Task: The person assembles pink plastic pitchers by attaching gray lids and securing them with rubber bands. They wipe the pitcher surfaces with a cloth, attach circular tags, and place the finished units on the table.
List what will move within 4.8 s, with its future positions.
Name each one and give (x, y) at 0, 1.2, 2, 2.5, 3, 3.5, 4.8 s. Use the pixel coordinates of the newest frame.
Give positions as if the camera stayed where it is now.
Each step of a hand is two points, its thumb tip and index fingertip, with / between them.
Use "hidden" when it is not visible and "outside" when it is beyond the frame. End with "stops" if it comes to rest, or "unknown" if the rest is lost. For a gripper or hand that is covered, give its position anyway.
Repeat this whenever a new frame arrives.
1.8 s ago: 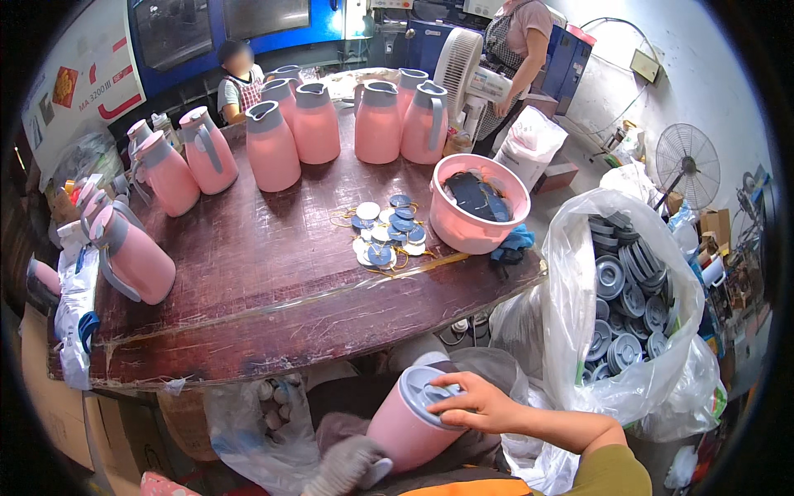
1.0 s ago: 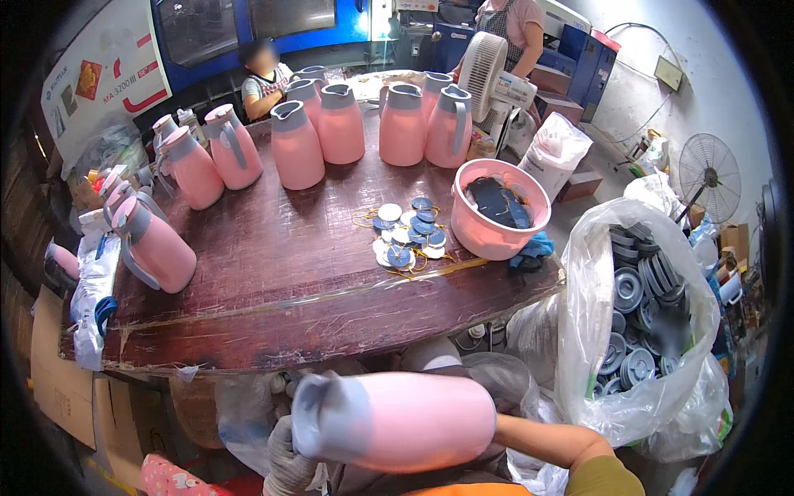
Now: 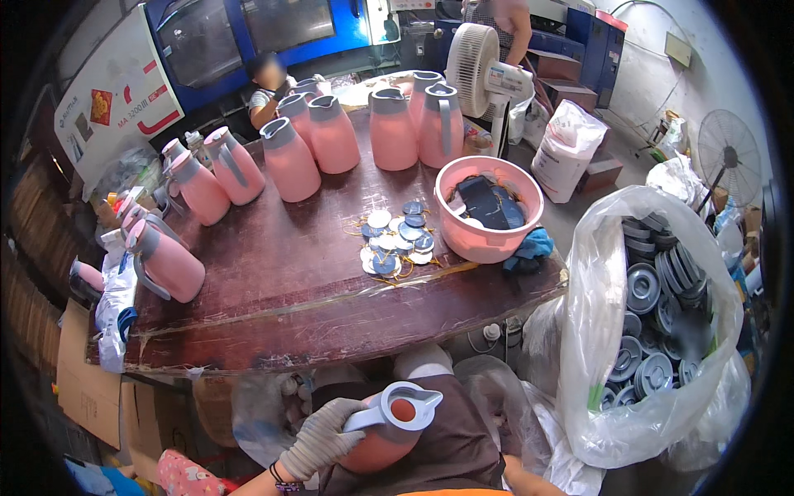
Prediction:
pink pitcher with gray handle: (385, 430) (378, 436) (366, 439) (358, 454) (364, 424) (377, 430) (346, 402)
pink lid with gray lever: hidden (420, 413) (422, 414) (381, 468) (418, 391) (421, 378) (349, 360)
left hand: (365, 432)/(365, 409) (373, 450)/(370, 427) (397, 468)/(389, 442) (362, 413)/(361, 402) (388, 450)/(385, 432) (436, 465)/(429, 445) (376, 418)/(396, 414)
right hand: (481, 449)/(486, 451) (422, 416)/(429, 381) (405, 428)/(417, 383) (394, 477)/(358, 456) (408, 422)/(402, 374) (407, 388)/(417, 359) (391, 267)/(396, 254)

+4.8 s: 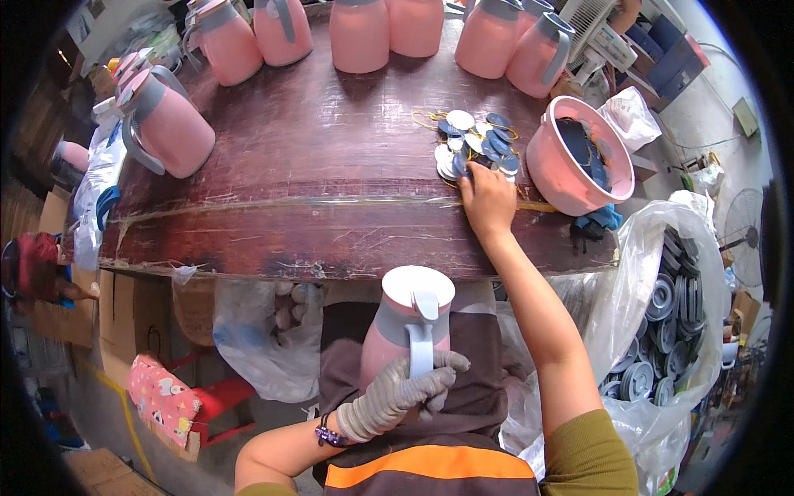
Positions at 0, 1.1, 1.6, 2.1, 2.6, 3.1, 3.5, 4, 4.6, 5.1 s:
pink pitcher with gray handle: (404, 343) (413, 379) (427, 368) (436, 374) (422, 372) (310, 278) (196, 152) (191, 166) stops
pink pitcher with gray handle: (360, 35) (360, 35) (360, 35) (360, 35) (360, 35) (360, 35) (360, 35) (360, 35) (329, 40) (285, 90)
pink lid with gray lever: (418, 288) (431, 336) (460, 325) (476, 356) (456, 328) (212, 211) (146, 113) (133, 118) stops
round tag with gold loop: (479, 166) (476, 338) (413, 354) (453, 337) (492, 319) (296, 277) hidden hidden hidden hidden
left hand: (448, 372)/(462, 365) (382, 352)/(411, 353) (406, 355)/(405, 349) (425, 377)/(430, 357) (427, 417)/(431, 400) (329, 356)/(332, 326) (214, 200)/(214, 189) (358, 50)/(353, 25) (288, 33)/(297, 22) (213, 89)/(209, 75)
right hand: (462, 179)/(472, 166) (492, 332)/(479, 331) (456, 367)/(447, 360) (446, 381)/(446, 339) (501, 313)/(491, 291) (484, 341)/(477, 315) (464, 344)/(460, 322) (463, 324)/(451, 320) (460, 313)/(443, 314) (628, 359)/(637, 354)

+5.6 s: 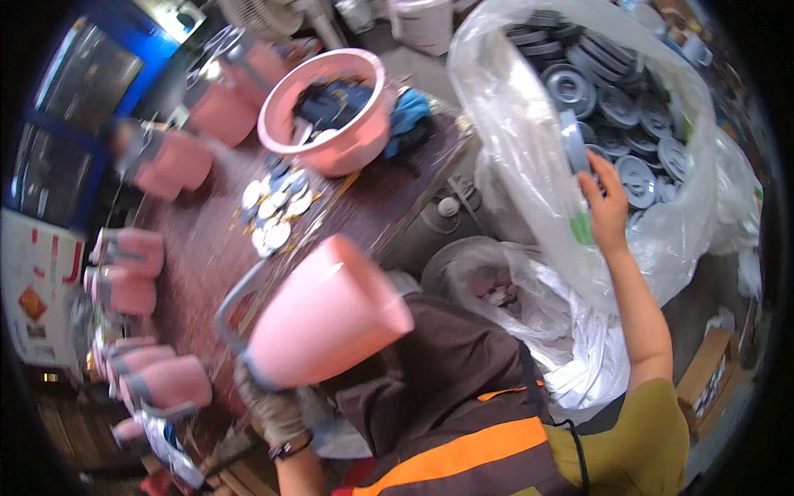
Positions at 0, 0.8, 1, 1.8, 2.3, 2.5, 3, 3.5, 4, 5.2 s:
pink pitcher with gray handle: (323, 320) (358, 351) (352, 347) (336, 368) (348, 396) (372, 391) (388, 374) (389, 389) (380, 415) (378, 383)
round gray base cap: (573, 146) (402, 325) (401, 290) (406, 359) hidden hidden hidden hidden hidden hidden
pink lid with gray lever: hidden hidden hidden hidden hidden hidden (463, 272) (410, 352) (414, 415) (373, 325)
left hand: (236, 365)/(250, 346) (291, 379)/(309, 364) (286, 381)/(302, 366) (254, 404)/(272, 378) (285, 446)/(277, 392) (339, 415)/(337, 380) (373, 391)/(367, 388) (410, 420)/(400, 403) (366, 390)/(362, 376) (437, 409)/(421, 387)
right hand: (580, 183)/(586, 161) (441, 371)/(423, 346) (446, 315)/(427, 296) (428, 394)/(404, 359) (447, 303)/(445, 317) (485, 288)/(480, 278) (492, 273)/(487, 262) (427, 380)/(410, 351) (422, 422)/(380, 417) (360, 340)/(357, 308)

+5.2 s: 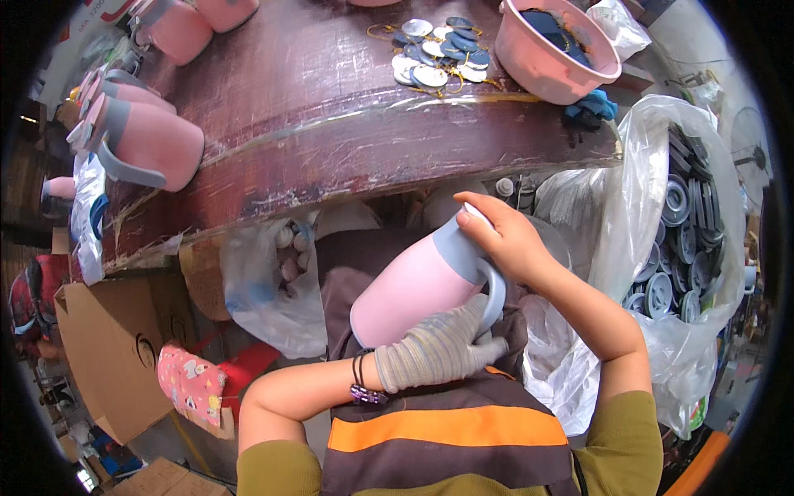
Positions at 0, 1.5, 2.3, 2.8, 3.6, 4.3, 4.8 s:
pink pitcher with gray handle: (419, 285) (380, 267) (392, 278) (401, 278) (402, 277) (400, 281) (310, 200)
pink lid with gray lever: (478, 223) (334, 167) (359, 196) (392, 191) (385, 192) (376, 210) (199, 106)
round tag with gold loop: hidden (433, 50) (495, 48) (369, 279) (370, 291) (459, 212) (258, 115)
left hand: (486, 348)/(476, 317) (418, 286)/(436, 275) (386, 264)/(422, 265) (385, 274)/(384, 261) (391, 288)/(394, 271) (424, 333)/(426, 316) (338, 313)/(342, 278)
right hand: (462, 228)/(463, 196) (443, 68)/(448, 64) (496, 59)/(492, 56) (429, 281)/(427, 266) (445, 303)/(397, 269) (457, 203)/(478, 205) (477, 234)/(449, 207)

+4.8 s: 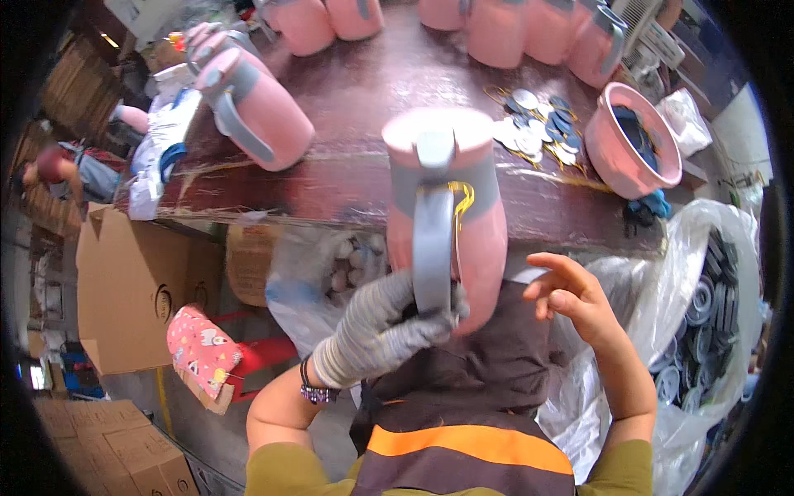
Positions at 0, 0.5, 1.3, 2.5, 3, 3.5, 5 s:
pink pitcher with gray handle: (447, 229) (315, 88) (299, 61) stops
pink pitcher with gray handle: (496, 31) (496, 31) (493, 18) (485, 272) (488, 295) (493, 336) (483, 349)
round gray base cap: hidden hidden hidden hidden hidden (553, 318) (552, 344)
pink lid with gray lever: (437, 130) (282, 35) (271, 13) stops
round tag with gold loop: (408, 143) (316, 84) (287, 50) stops
left hand: (445, 324)/(452, 298) (316, 123)/(317, 117) (350, 178)/(351, 178) (432, 276)/(429, 280) (447, 303)/(440, 305) (457, 341)/(453, 337) (430, 380)/(424, 384)
right hand: (551, 290)/(531, 265) (527, 165)/(518, 156) (495, 26)/(504, 4) (636, 364)/(646, 364) (641, 364)/(640, 371) (614, 300)/(601, 293) (545, 354)/(547, 329)

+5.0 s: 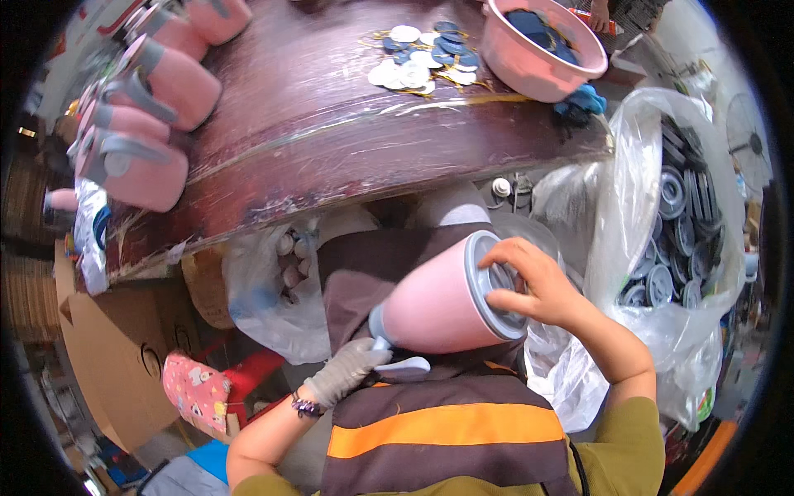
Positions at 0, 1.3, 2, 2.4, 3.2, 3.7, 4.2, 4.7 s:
pink pitcher with gray handle: (437, 304) (450, 284) (419, 308) (398, 327) (404, 340) (411, 295) (408, 300) (405, 308)
pink lid with gray lever: hidden hidden (490, 291) (469, 318) (430, 388) (469, 228) (502, 267) (465, 274)
left hand: (390, 353)/(389, 357) (442, 317)/(422, 294) (436, 343)/(428, 319) (411, 286)/(404, 269) (456, 277)/(454, 264) (430, 293)/(416, 271) (450, 323)/(445, 294) (416, 278)/(411, 247)
right hand: (492, 299)/(487, 270) (523, 280)/(527, 272) (482, 339)/(467, 304) (461, 353)/(446, 332) (431, 405)/(410, 413) (457, 244)/(450, 203) (478, 260)/(489, 231) (458, 278)/(457, 233)

